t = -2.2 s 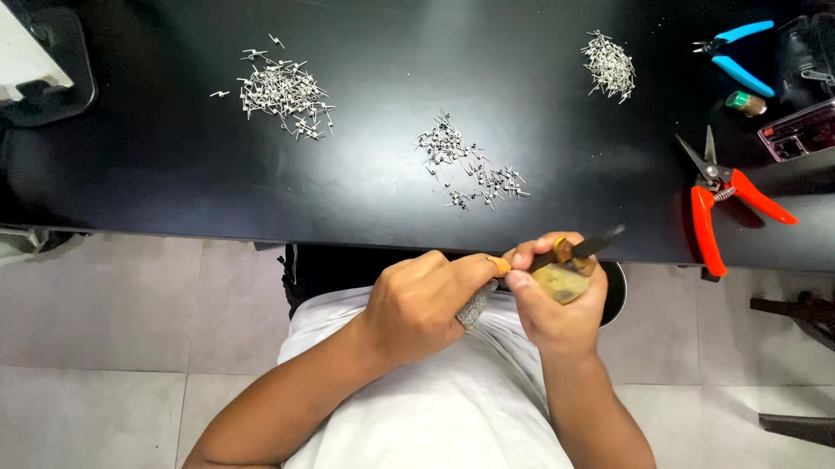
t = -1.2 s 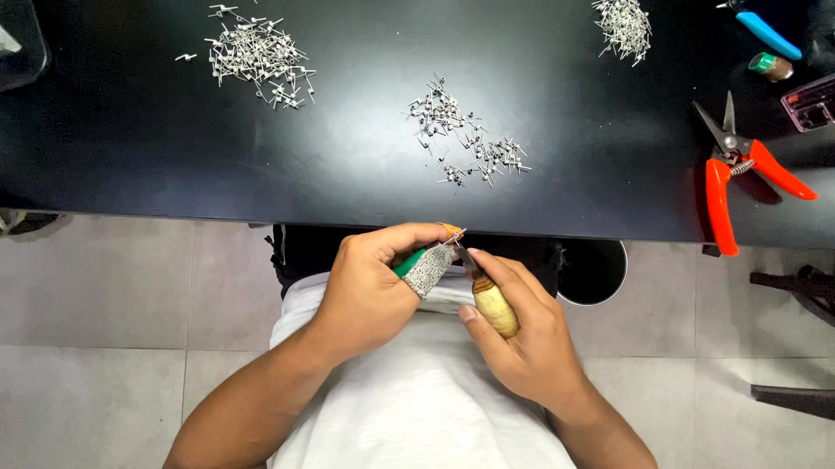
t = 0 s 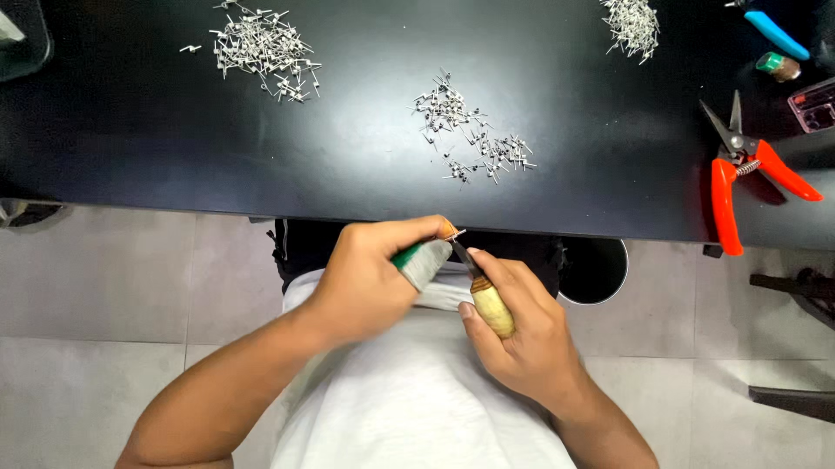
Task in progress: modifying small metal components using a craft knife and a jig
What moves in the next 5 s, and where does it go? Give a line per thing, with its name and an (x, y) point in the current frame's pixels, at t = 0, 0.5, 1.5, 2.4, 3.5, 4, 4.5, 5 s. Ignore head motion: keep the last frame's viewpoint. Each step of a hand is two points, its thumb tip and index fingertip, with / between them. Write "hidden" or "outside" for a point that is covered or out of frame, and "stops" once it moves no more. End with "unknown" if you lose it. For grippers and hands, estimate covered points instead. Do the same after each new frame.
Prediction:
craft knife with bulbous yellow handle: (484, 290) (485, 286) (490, 290) (535, 312) (504, 347) (640, 180) (531, 127) (560, 123)
green-handled pin jig: (407, 255) (410, 253) (412, 274) hidden hidden (270, 154) (262, 112) (376, 206)
small metal wire component: (455, 236) (456, 236) (442, 245) (449, 335) (439, 359) hidden hidden hidden
left hand: (445, 246)/(455, 244) (416, 264)/(456, 244) (442, 261)/(433, 236) (434, 352)/(432, 336) (425, 349)/(421, 358) (303, 114)/(276, 92) (287, 93)/(275, 44) (412, 199)/(416, 159)
right hand: (468, 305)/(475, 253) (469, 307)/(471, 252) (475, 307)/(470, 256) (518, 326)/(501, 310) (501, 350)/(485, 330) (578, 204)/(643, 130) (528, 149)/(525, 126) (521, 140)/(536, 118)

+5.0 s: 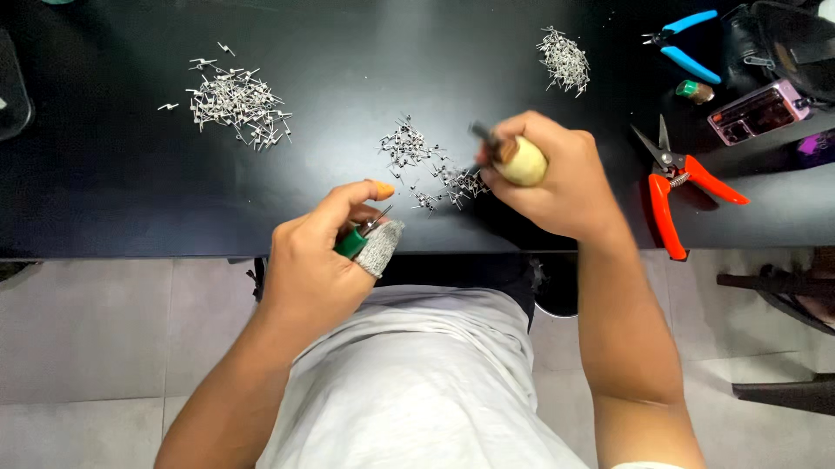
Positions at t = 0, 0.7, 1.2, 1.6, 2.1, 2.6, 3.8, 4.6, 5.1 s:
craft knife with bulbous yellow handle: (513, 155) (487, 173) (578, 148) (538, 253) (467, 287) (454, 306) (459, 308) stops
green-handled pin jig: (354, 241) (369, 263) (415, 273) (399, 274) (380, 276) (381, 281) (372, 286) (384, 283) (388, 280)
small metal wire component: hidden hidden hidden hidden (421, 242) (420, 254) (425, 261) (425, 261) (418, 252)
left hand: (386, 232)/(387, 196) (404, 256)/(405, 224) (399, 299)/(448, 237) (430, 272)/(462, 272) (413, 271)/(422, 243) (408, 279)/(420, 251) (417, 278)/(429, 275) (387, 294)/(425, 261) (383, 280)/(409, 257)
right hand: (481, 171)/(492, 152) (490, 195)/(486, 175) (523, 177)/(552, 137) (478, 271)/(506, 236) (447, 308)/(454, 242) (437, 324)/(436, 271) stops

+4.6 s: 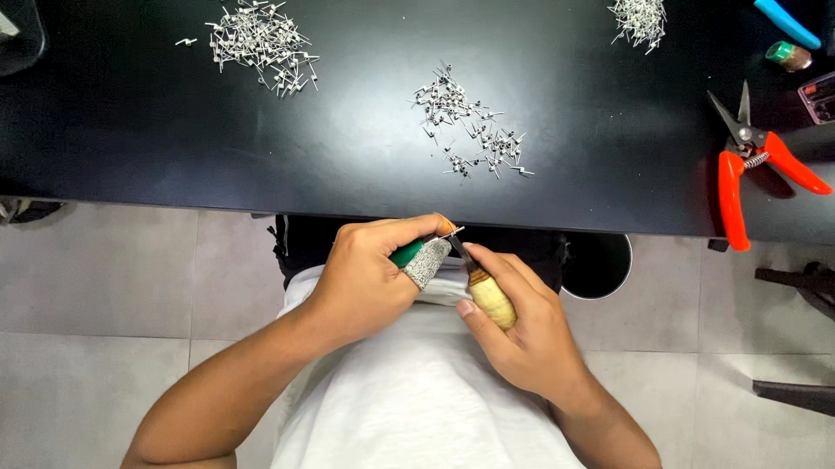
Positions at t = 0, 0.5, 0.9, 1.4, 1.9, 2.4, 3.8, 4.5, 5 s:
green-handled pin jig: (407, 253) (412, 250) (404, 256) (401, 256) (404, 279) (399, 262) (399, 263) hidden hidden
small metal wire component: (454, 232) (447, 222) (448, 231) (447, 240) (447, 249) (450, 240) (445, 226) (447, 237) (439, 239)
left hand: (409, 264)/(453, 232) (407, 249)/(438, 227) (400, 273)/(433, 231) (437, 237)/(442, 234) (398, 266)/(442, 259) (443, 271)/(456, 243) (442, 251)/(444, 227) (413, 263)/(439, 242) (440, 245)/(438, 245)
right hand: (464, 301)/(466, 247) (468, 301)/(469, 243) (467, 302)/(466, 249) (466, 308)/(468, 255) (477, 314)/(479, 257) (466, 310)/(468, 254) (474, 304)/(474, 251) stops

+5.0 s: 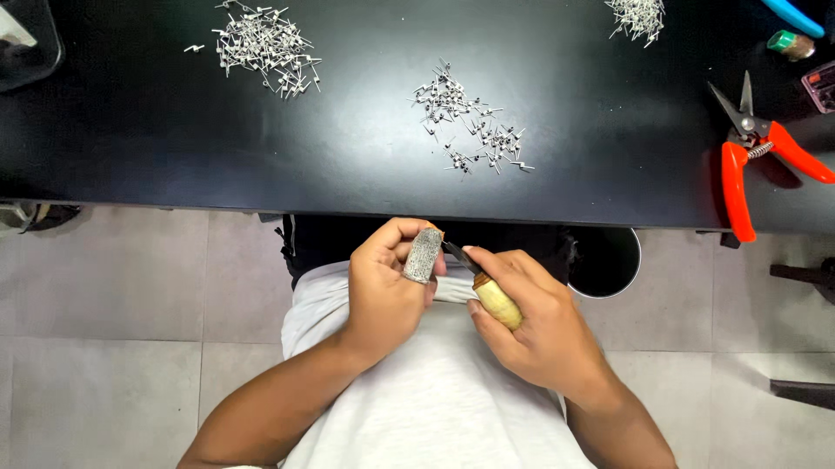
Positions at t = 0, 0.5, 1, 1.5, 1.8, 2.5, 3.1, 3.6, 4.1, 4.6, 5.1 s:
craft knife with bulbous yellow handle: (487, 287) (548, 311) (526, 341) (517, 335) (514, 342) (631, 165) (626, 135) (566, 245) (494, 274) (488, 278) (487, 276)
green-handled pin jig: hidden hidden hidden hidden hidden (296, 180) (273, 167) (347, 213) (407, 250) (410, 252) (398, 248)
small metal wire component: (441, 236) (442, 286) (445, 367) (445, 360) (446, 355) hidden hidden hidden hidden hidden hidden
small metal wire component: (523, 167) (523, 167) (523, 167) (523, 167) (523, 167) (523, 167) hidden hidden (455, 217) (458, 228) (457, 225)
left hand: (442, 241)/(440, 242) (438, 337)/(440, 328) (437, 375)/(423, 358) (440, 361)/(426, 347) (440, 359)/(430, 351) (316, 167)/(320, 127) (299, 158)/(307, 119) (471, 274)/(500, 268) (446, 246)/(459, 217) (448, 248)/(461, 219) (440, 243)/(457, 228)
right hand: (475, 304)/(468, 252) (543, 323)/(524, 288) (515, 332)/(495, 335) (517, 336)/(497, 322) (515, 345)/(496, 324) (569, 191)/(622, 122) (561, 148)/(589, 123) (505, 266)/(532, 229) (476, 295)/(482, 230) (469, 293)/(472, 239) (471, 289)/(472, 239)

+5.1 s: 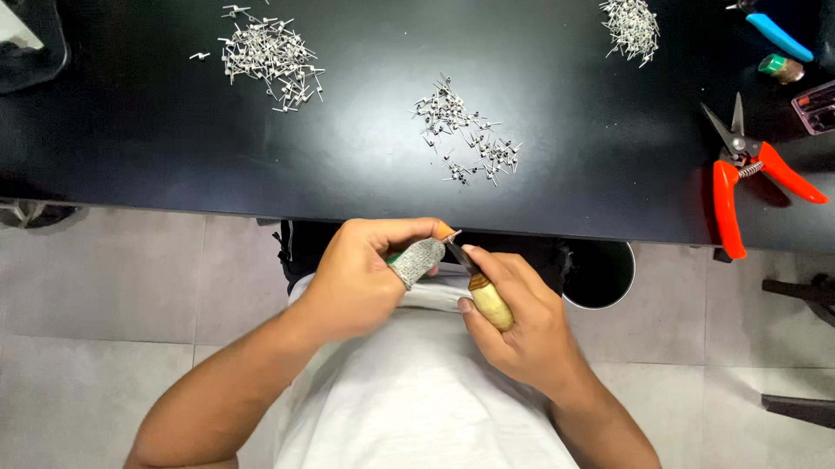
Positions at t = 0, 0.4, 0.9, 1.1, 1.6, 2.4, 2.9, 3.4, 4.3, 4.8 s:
craft knife with bulbous yellow handle: (483, 288) (481, 289) (480, 295) (478, 294) (482, 296) (492, 293) (488, 297) (602, 163) (557, 97) (613, 165)
green-handled pin jig: (395, 258) (395, 256) (397, 251) (400, 252) (400, 250) (360, 338) (365, 328) (249, 158) (388, 238) (439, 257)
small metal wire component: (454, 236) (453, 236) (446, 234) (449, 237) (446, 238) (369, 388) (378, 373) (304, 139) hidden hidden
left hand: (438, 254)/(454, 240) (442, 253)/(457, 249) (408, 258)/(444, 231) (415, 259)/(447, 237) (421, 256)/(447, 237) (360, 386)/(391, 387) (363, 370)/(399, 372) (292, 156)/(308, 127) (423, 240)/(437, 204) (472, 253)/(486, 239)
right hand: (467, 301)/(469, 251) (464, 302)/(468, 250) (464, 311)/(464, 258) (460, 311)/(462, 257) (465, 316)/(464, 263) (474, 310)/(473, 256) (469, 315)/(470, 261) (561, 183)/(592, 134) (517, 127)/(535, 103) (530, 184)/(568, 145)

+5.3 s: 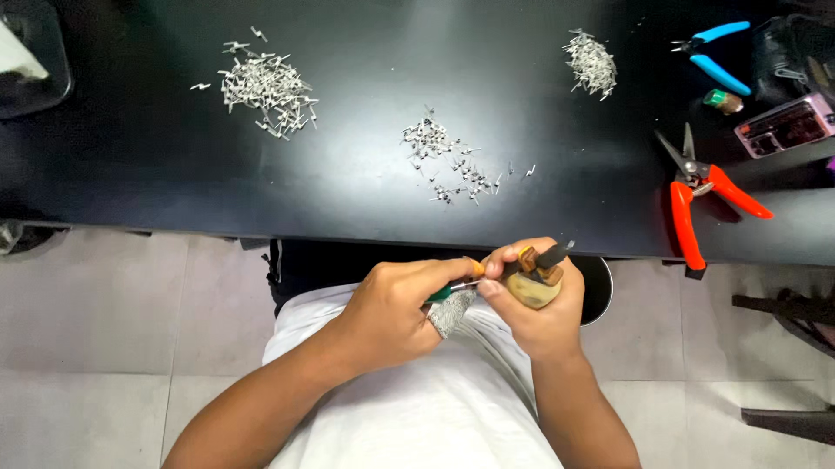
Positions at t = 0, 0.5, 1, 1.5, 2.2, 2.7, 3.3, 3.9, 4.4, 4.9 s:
craft knife with bulbous yellow handle: (538, 276) (480, 299) (477, 302) (474, 300) (473, 301) (470, 305) (580, 239) (576, 153) (556, 263) (537, 273)
green-handled pin jig: (441, 292) (400, 268) (411, 271) (408, 273) (404, 276) (396, 263) (364, 231) (271, 194) hidden hidden
small metal wire component: (480, 280) (444, 243) (450, 249) (447, 249) (449, 246) (441, 248) (409, 218) hidden hidden hidden
left hand: (457, 291)/(479, 275) (438, 263)/(448, 241) (426, 269)/(450, 247) (434, 259)/(443, 255) (419, 267)/(443, 243) (401, 272)/(442, 251) (389, 229)/(404, 216) (308, 181)/(316, 147) (453, 274)/(480, 274) (450, 277)/(475, 277)
right hand: (479, 283)/(506, 257) (455, 318)/(464, 266) (460, 314)/(463, 267) (459, 315)/(461, 266) (456, 315)/(461, 265) (455, 323)/(455, 273) (535, 254)/(565, 205) (541, 171)/(552, 148) (496, 279)/(528, 243) (477, 284)/(501, 259)

